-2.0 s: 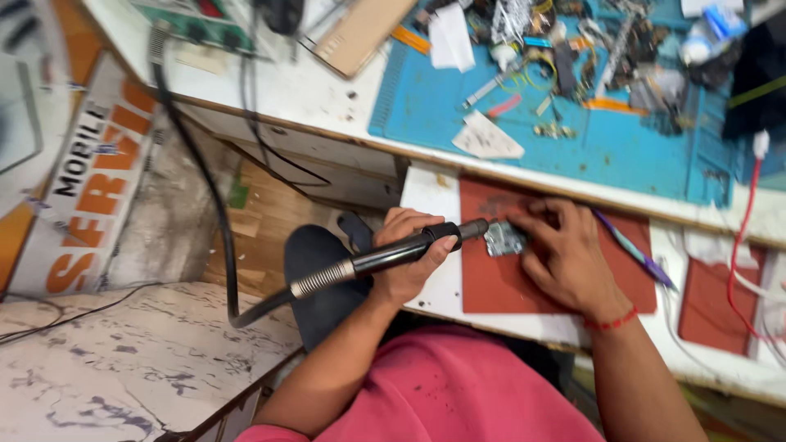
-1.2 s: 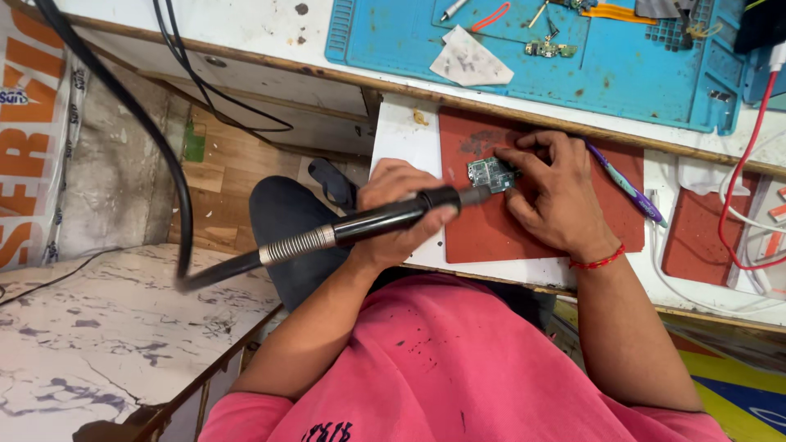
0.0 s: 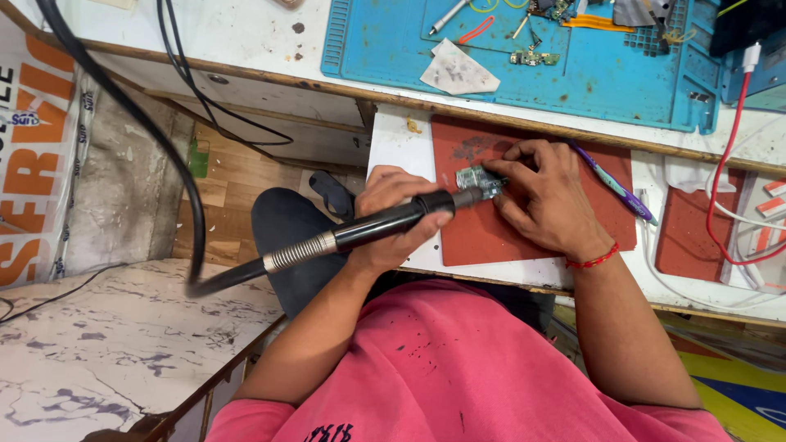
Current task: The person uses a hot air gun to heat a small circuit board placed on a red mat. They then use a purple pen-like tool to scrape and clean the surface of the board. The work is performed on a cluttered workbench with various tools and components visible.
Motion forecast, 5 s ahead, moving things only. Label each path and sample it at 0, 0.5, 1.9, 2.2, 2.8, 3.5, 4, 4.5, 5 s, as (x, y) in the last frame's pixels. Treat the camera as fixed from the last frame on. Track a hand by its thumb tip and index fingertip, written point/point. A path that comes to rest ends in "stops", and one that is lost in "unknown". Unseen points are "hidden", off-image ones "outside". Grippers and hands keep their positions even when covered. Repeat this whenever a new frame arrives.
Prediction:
black hot air gun handpiece: (387, 222) (388, 222) (369, 211) (384, 217) (383, 218) (381, 218) (371, 210) (375, 214) (380, 218)
left hand: (446, 211)/(429, 186) (449, 216)/(432, 184) (430, 202)/(413, 181) (446, 208)/(426, 183) (444, 210)/(429, 191) (446, 215)/(433, 196) (437, 199)/(418, 179) (442, 201)/(424, 176) (444, 207)/(426, 180)
right hand: (500, 200)/(488, 165) (507, 188)/(497, 156) (518, 184)/(511, 152) (500, 197)/(501, 156) (504, 193)/(500, 153) (521, 197)/(498, 159) (518, 197)/(496, 159) (514, 193)/(502, 154) (503, 188)/(496, 159)

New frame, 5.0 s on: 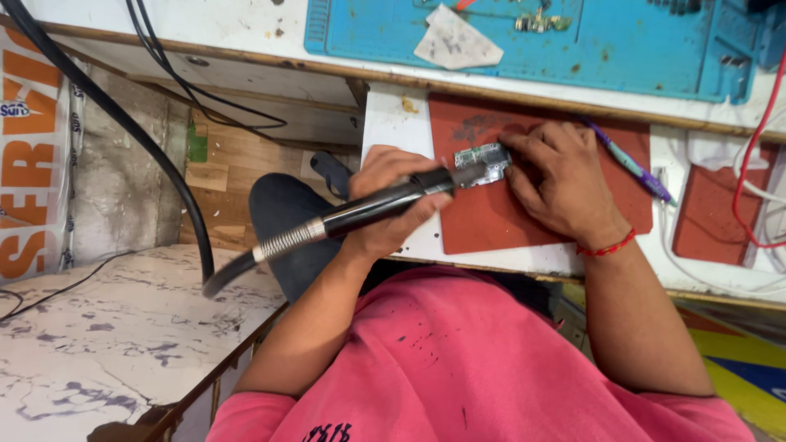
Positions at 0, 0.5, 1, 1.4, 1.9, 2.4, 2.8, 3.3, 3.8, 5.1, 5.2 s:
black hot air gun handpiece: (381, 205) (390, 213) (388, 206) (377, 207) (384, 201) (374, 194) (386, 214) (401, 190) outside outside outside
small green circuit board: (483, 163) (480, 164) (480, 168) (499, 154) (495, 157) (494, 157) (493, 157) (496, 145) (494, 153) (492, 169) (492, 169)
purple and teal toothbrush-like tool: (630, 163) (630, 163) (630, 163) (630, 163) (630, 163) (630, 163) (630, 163) (630, 163) (630, 163) (566, 189) (551, 196)
left hand: (448, 193)/(429, 164) (455, 206)/(437, 168) (458, 205)/(439, 167) (444, 193)/(423, 162) (451, 199)/(432, 165) (448, 192)/(430, 169) (458, 215)/(440, 175) (400, 192)/(403, 174) outside (478, 199)/(462, 161) (478, 199)/(464, 163)
right hand: (511, 172)/(504, 140) (509, 174)/(502, 144) (509, 176)/(501, 148) (526, 164)/(526, 137) (522, 167)/(518, 139) (520, 168)/(516, 140) (516, 167)/(516, 130) (484, 192)/(480, 153) (525, 156)/(566, 109) (583, 216)/(574, 191) (571, 224)/(554, 203)

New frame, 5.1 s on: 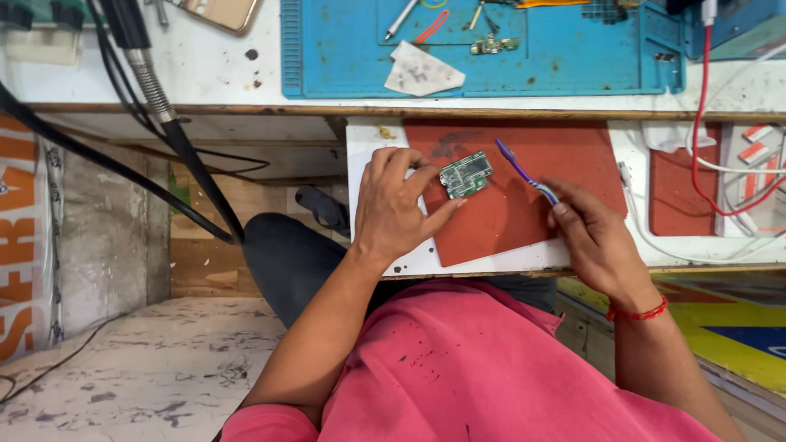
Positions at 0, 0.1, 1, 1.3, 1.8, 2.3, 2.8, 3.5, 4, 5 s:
small green circuit board: (465, 176) (466, 176) (459, 174) (460, 170) (459, 173) (459, 175) (461, 177) (454, 168) (458, 161) (448, 165)
purple and teal toothbrush-like tool: (536, 184) (524, 192) (497, 199) (485, 193) (483, 198) (496, 182) (498, 184) (489, 161) (463, 184) (495, 168)
left hand: (457, 205)/(437, 172) (458, 205)/(439, 174) (454, 203)/(435, 172) (451, 203)/(434, 175) (454, 201)/(425, 185) (454, 207)/(429, 174) (458, 210)/(430, 170) stops
right hand: (556, 206)/(544, 185) (547, 215)/(528, 198) (504, 224)/(495, 191) (510, 226)/(486, 193) (520, 230)/(485, 191) (534, 211)/(504, 176) (527, 217)/(501, 179) (527, 202)/(500, 166) (505, 215)/(471, 180) (526, 211)/(490, 170)

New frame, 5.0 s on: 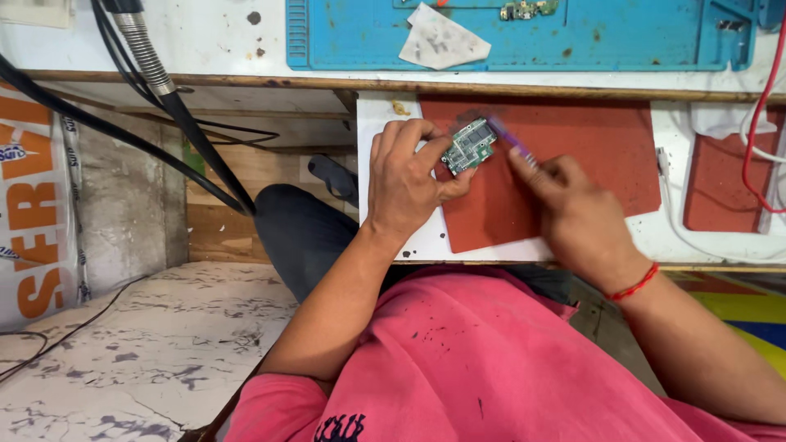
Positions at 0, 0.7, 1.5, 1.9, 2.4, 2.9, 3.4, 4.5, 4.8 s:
small green circuit board: (469, 146) (472, 138) (474, 152) (474, 150) (499, 147) (502, 149) (496, 154) (473, 150) (475, 148)
purple and teal toothbrush-like tool: (519, 151) (482, 177) (487, 160) (477, 169) (509, 175) (532, 153) (534, 141) (492, 186) (524, 140)
left hand: (467, 176)/(450, 148) (459, 180)/(445, 146) (464, 186)/(444, 157) (461, 180)/(448, 134) (484, 185)/(478, 127) (488, 178)/(473, 133) (484, 182)/(469, 138) (474, 184)/(450, 143) (475, 182)/(448, 146)
right hand: (550, 199)/(514, 153) (525, 215)/(490, 171) (529, 198)/(496, 161) (519, 207)/(481, 170) (550, 220)/(516, 176) (570, 193)/(543, 153) (567, 189)/(542, 143) (541, 219)/(499, 183) (562, 185)/(531, 139)

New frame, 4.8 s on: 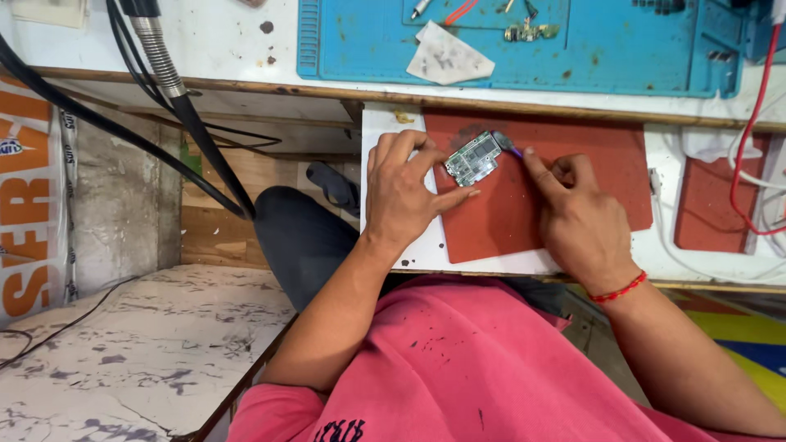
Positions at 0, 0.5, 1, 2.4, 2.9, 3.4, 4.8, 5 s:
purple and teal toothbrush-like tool: (519, 153) (498, 148) (482, 165) (478, 186) (474, 181) (458, 171) (500, 158) (515, 152)
right hand: (555, 198)/(527, 153) (536, 191)/(506, 151) (524, 202)/(485, 167) (520, 220)/(483, 188) (519, 215)/(483, 183) (502, 204)/(468, 172) (533, 201)/(503, 163) (553, 193)/(524, 153)

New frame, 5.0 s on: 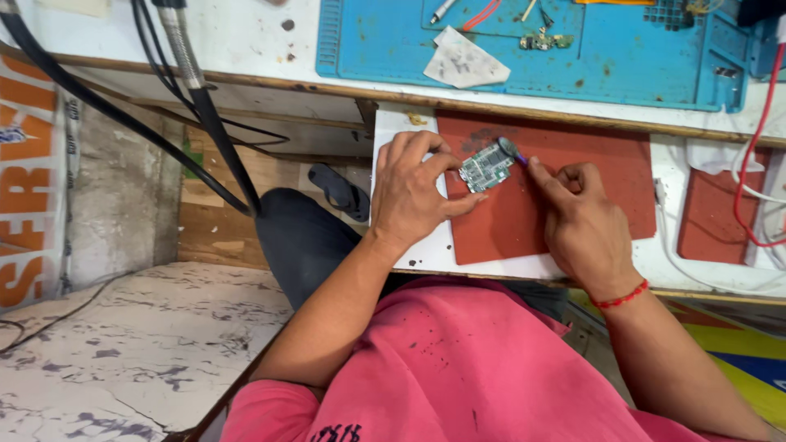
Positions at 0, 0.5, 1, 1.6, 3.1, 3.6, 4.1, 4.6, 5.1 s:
small green circuit board: (486, 167) (485, 165) (486, 168) (486, 171) (502, 172) (498, 173) (500, 160) (492, 169) (488, 164)
purple and teal toothbrush-like tool: (523, 160) (512, 166) (505, 177) (513, 177) (506, 193) (501, 194) (499, 184) (486, 176) (520, 150)
left hand: (482, 200)/(458, 172) (479, 196)/(456, 167) (474, 197)/(458, 163) (475, 199)/(458, 165) (491, 206)/(473, 167) (485, 206)/(472, 171) (486, 192)/(472, 157) (479, 201)/(464, 150) (477, 193)/(460, 164)
right hand: (558, 201)/(532, 161) (546, 208)/(521, 166) (542, 219)/(508, 177) (552, 218)/(521, 173) (554, 223)/(520, 181) (548, 223)/(517, 185) (541, 210)/(511, 174) (528, 222)/(494, 184) (546, 208)/(518, 166)

